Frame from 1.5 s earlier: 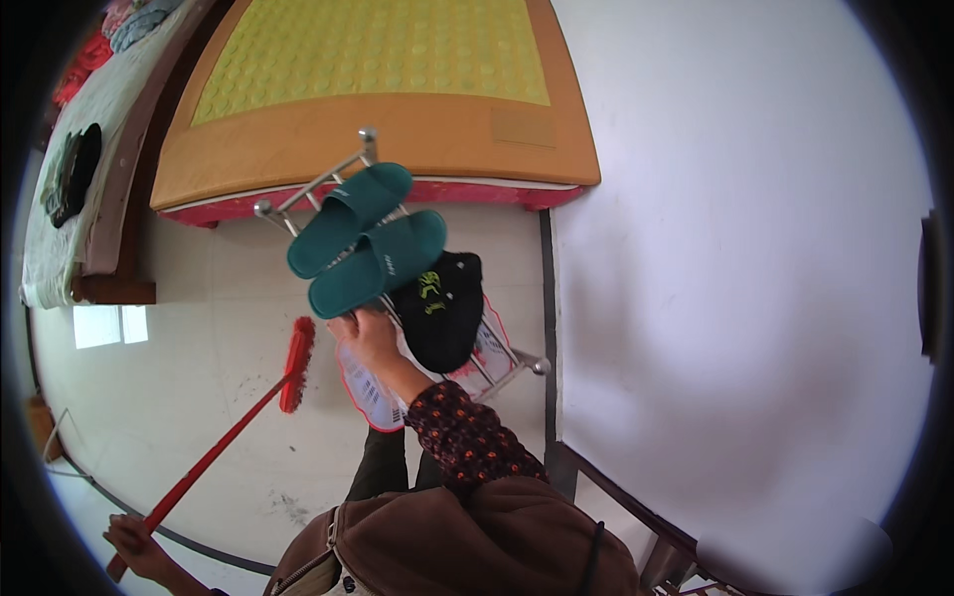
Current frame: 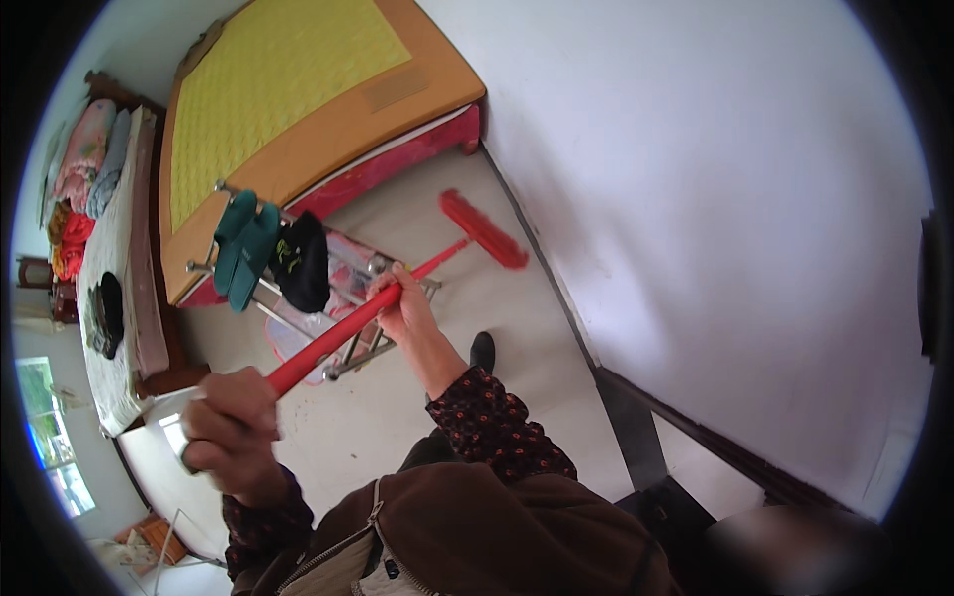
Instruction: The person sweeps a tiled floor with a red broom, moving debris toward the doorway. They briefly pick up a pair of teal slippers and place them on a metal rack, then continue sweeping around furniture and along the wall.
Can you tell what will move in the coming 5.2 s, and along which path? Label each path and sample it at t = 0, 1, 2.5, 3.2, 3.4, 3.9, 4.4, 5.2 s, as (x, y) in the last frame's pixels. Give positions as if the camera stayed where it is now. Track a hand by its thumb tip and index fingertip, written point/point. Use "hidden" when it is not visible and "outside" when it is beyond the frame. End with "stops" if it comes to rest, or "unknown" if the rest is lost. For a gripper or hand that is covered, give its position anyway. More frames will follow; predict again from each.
red broom: (420, 273) (452, 192) (459, 435) (512, 378) (551, 456) (475, 289) (521, 398) (533, 448)
left hand: (194, 455)/(242, 444) (348, 234)/(344, 279) outside/(366, 571) (369, 519)/(364, 510) (366, 520)/(363, 513) (328, 469)/(325, 463) (292, 375)/(291, 370) (287, 378)/(287, 378)
right hand: (394, 263)/(391, 278) (416, 219)/(419, 231) (434, 382)/(436, 391) (521, 430)/(519, 436) (549, 514)/(547, 511) (479, 342)/(480, 338) (500, 478)/(513, 463) (510, 506)/(515, 496)

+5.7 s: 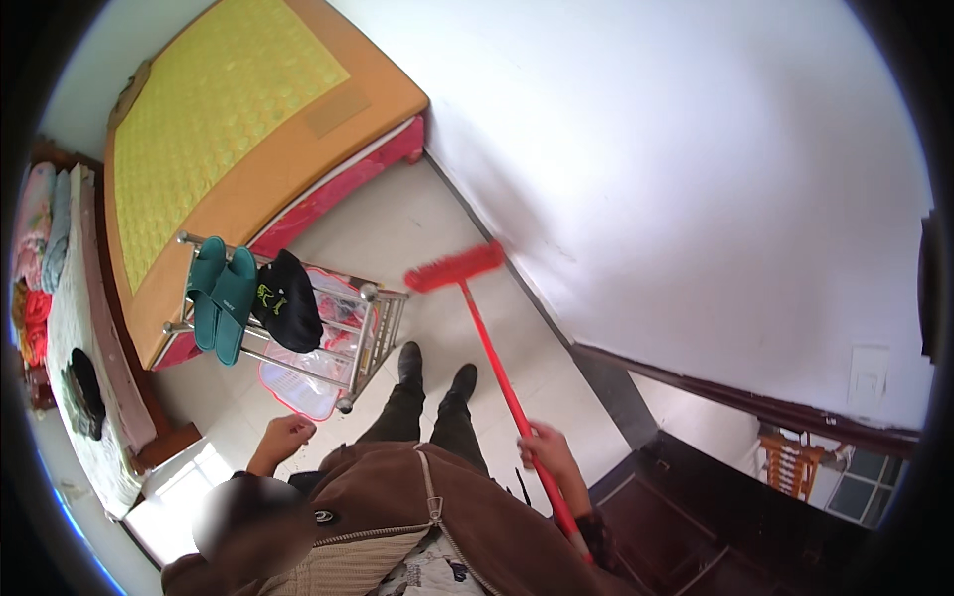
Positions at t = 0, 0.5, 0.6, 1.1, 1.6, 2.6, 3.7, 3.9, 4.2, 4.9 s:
red broom: (489, 346) (422, 246) (440, 272) (422, 224) (469, 305) (502, 376) (519, 387) (524, 409) (538, 439) (509, 444)
left hand: (310, 431)/(309, 433) (299, 475)/(300, 479) (304, 468)/(305, 472) (293, 456)/(295, 458) (306, 443)/(308, 445) (294, 442)/(296, 444) (338, 469)/(338, 469) (326, 493)/(326, 493) (318, 495)/(320, 495) (296, 471)/(298, 473)
right hand: (516, 440)/(515, 421) (451, 302)/(450, 302) (473, 346)/(471, 340) (446, 276)/(444, 278) (514, 393)/(513, 376) (521, 466)/(525, 447) (528, 448)/(524, 440) (533, 459)/(532, 447) (546, 505)/(549, 487) (517, 506)/(522, 492)

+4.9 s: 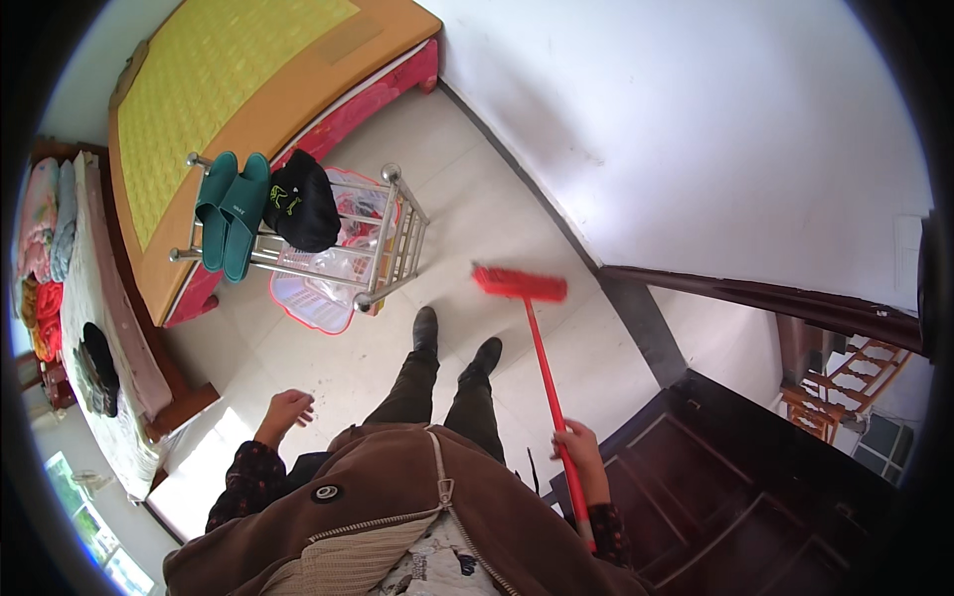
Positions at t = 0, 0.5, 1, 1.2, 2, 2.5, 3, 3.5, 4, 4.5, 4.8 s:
red broom: (543, 361) (488, 309) (512, 333) (516, 335) (499, 298) (437, 237) (521, 305) (453, 187) (514, 251) (410, 150) (457, 205)
metal rack: (331, 238) (331, 238) (346, 244) (355, 245) (345, 177) (321, 160) (319, 145) stops
left hand: (309, 399)/(311, 403) (371, 312)/(372, 292) (400, 193)/(401, 180) (391, 184)/(387, 181) (364, 90)/(351, 84) (310, 68)/(316, 53) (276, 119)/(279, 98) (240, 233)/(239, 223) (248, 256)/(246, 253) (232, 287)/(233, 288) (241, 285)/(242, 285)
right hand: (553, 431)/(557, 416) (521, 403)/(523, 383) (523, 415)/(528, 403) (521, 414)/(518, 410) (497, 411)/(503, 399) (450, 334)/(454, 324) (520, 404)/(524, 393) (456, 248)/(457, 244) (509, 348)/(510, 340) (412, 200)/(413, 199) (458, 280)/(461, 275)

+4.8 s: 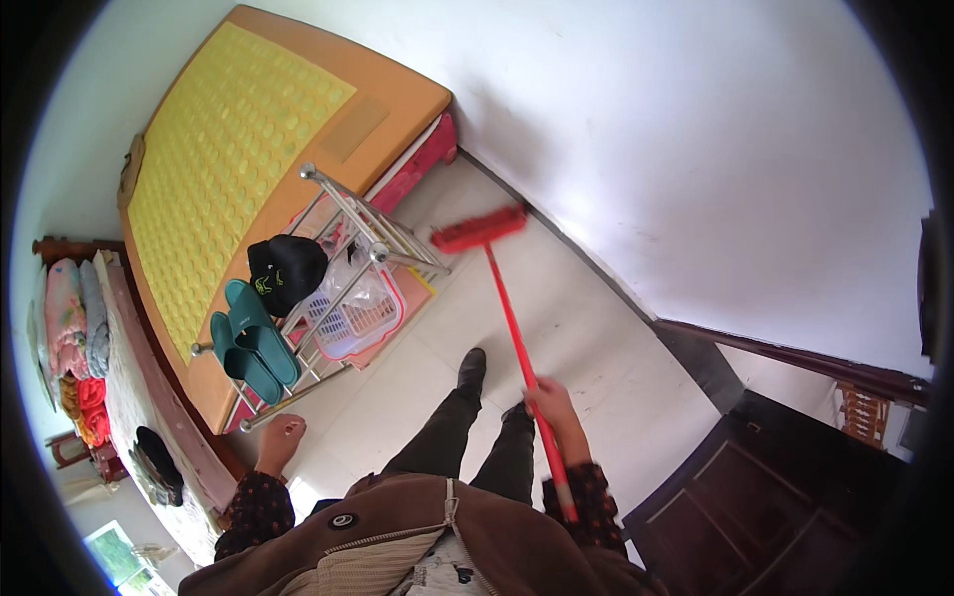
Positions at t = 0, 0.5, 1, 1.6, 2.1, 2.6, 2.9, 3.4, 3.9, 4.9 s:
red broom: (508, 310) (601, 427) (631, 480) (664, 583) (586, 525) (524, 581) (407, 547) outside (342, 530) (320, 579)
left hand: (300, 428)/(300, 426) (343, 388)/(343, 385) (608, 503)/(638, 489) outside (647, 593)/(647, 580) outside outside outside outside/(414, 591) outside
right hand: (522, 393)/(523, 382) (571, 510)/(578, 497) (590, 524)/(584, 520) (653, 523)/(650, 519) (590, 451)/(582, 451) (553, 515)/(548, 509) (433, 494)/(427, 491) (471, 576)/(469, 573) (369, 497)/(368, 495) (367, 572)/(367, 568)

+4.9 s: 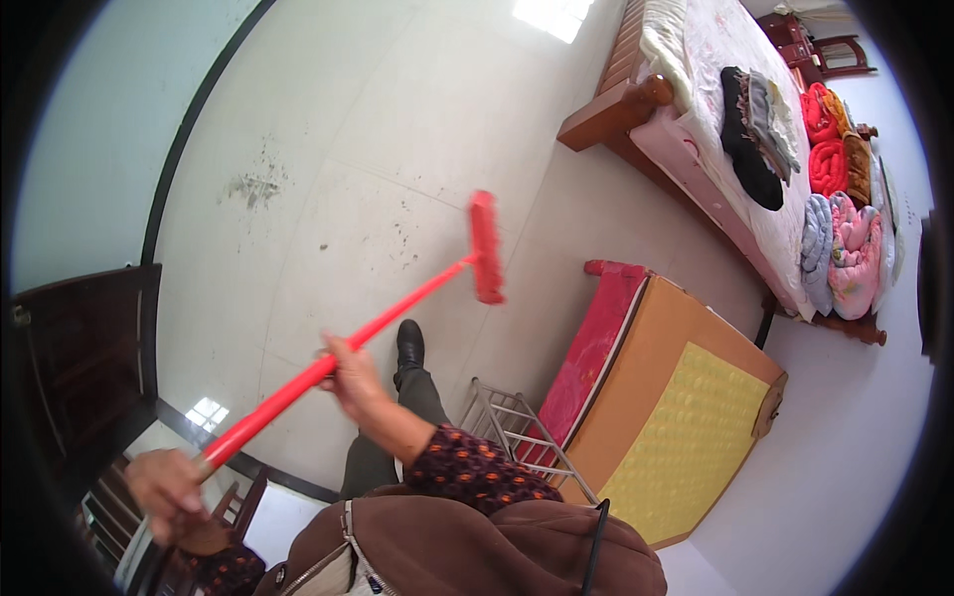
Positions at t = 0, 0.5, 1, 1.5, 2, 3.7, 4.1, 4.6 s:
red broom: (398, 310) (417, 309) (446, 399) (360, 438) (390, 450) (364, 115) (540, 45) outside
left hand: (173, 531)/(181, 519) (278, 478)/(286, 480) (254, 582)/(268, 553) outside/(274, 581) (283, 577)/(281, 563) (76, 355)/(141, 372) (491, 1)/(469, 25) unknown
right hand: (331, 331)/(333, 350) (373, 315)/(381, 324) (386, 374)/(392, 385) (325, 404)/(334, 412) (371, 398)/(382, 410) (308, 188)/(315, 204) (489, 87)/(499, 94) (399, 27)/(409, 33)

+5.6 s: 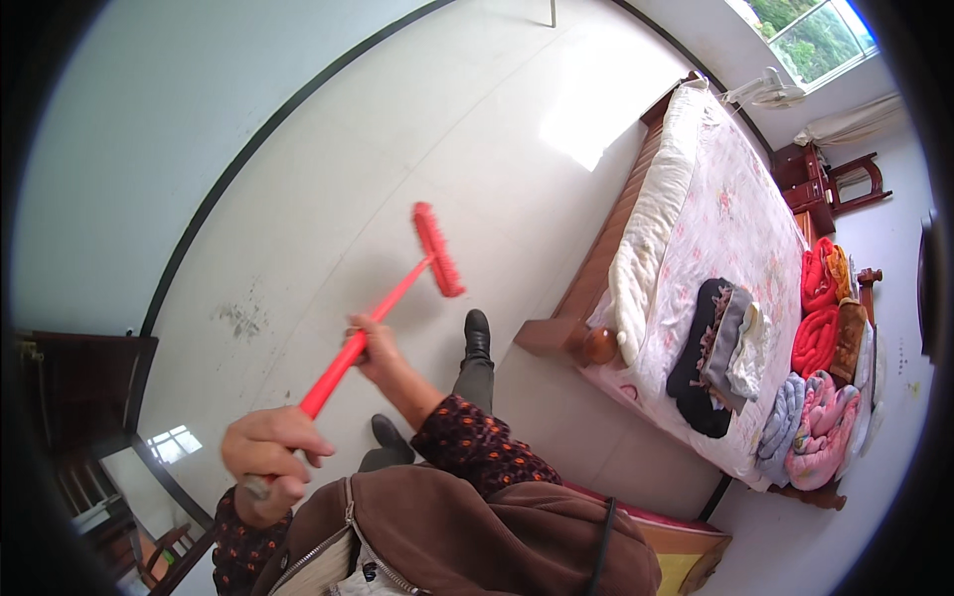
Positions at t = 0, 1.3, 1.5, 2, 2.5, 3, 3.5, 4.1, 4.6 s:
red broom: (388, 302) (412, 222) (348, 291) (235, 317) (286, 226) (175, 201) (196, 148) (117, 238) (265, 52)
left hand: (306, 493)/(301, 481) (348, 270)/(368, 288) (264, 375)/(292, 394) (160, 461)/(186, 467) (208, 279)/(214, 300) (101, 240)/(109, 269) (160, 186)/(161, 192) (40, 260)/(57, 280) (219, 65)/(220, 69)
right hand: (349, 316)/(360, 326) (387, 270)/(399, 272) (340, 339)/(350, 340) (260, 357)/(270, 360) (302, 274)/(311, 275) (199, 256)/(207, 254) (219, 173)/(224, 171) (129, 296)/(136, 298) (277, 87)/(282, 86)

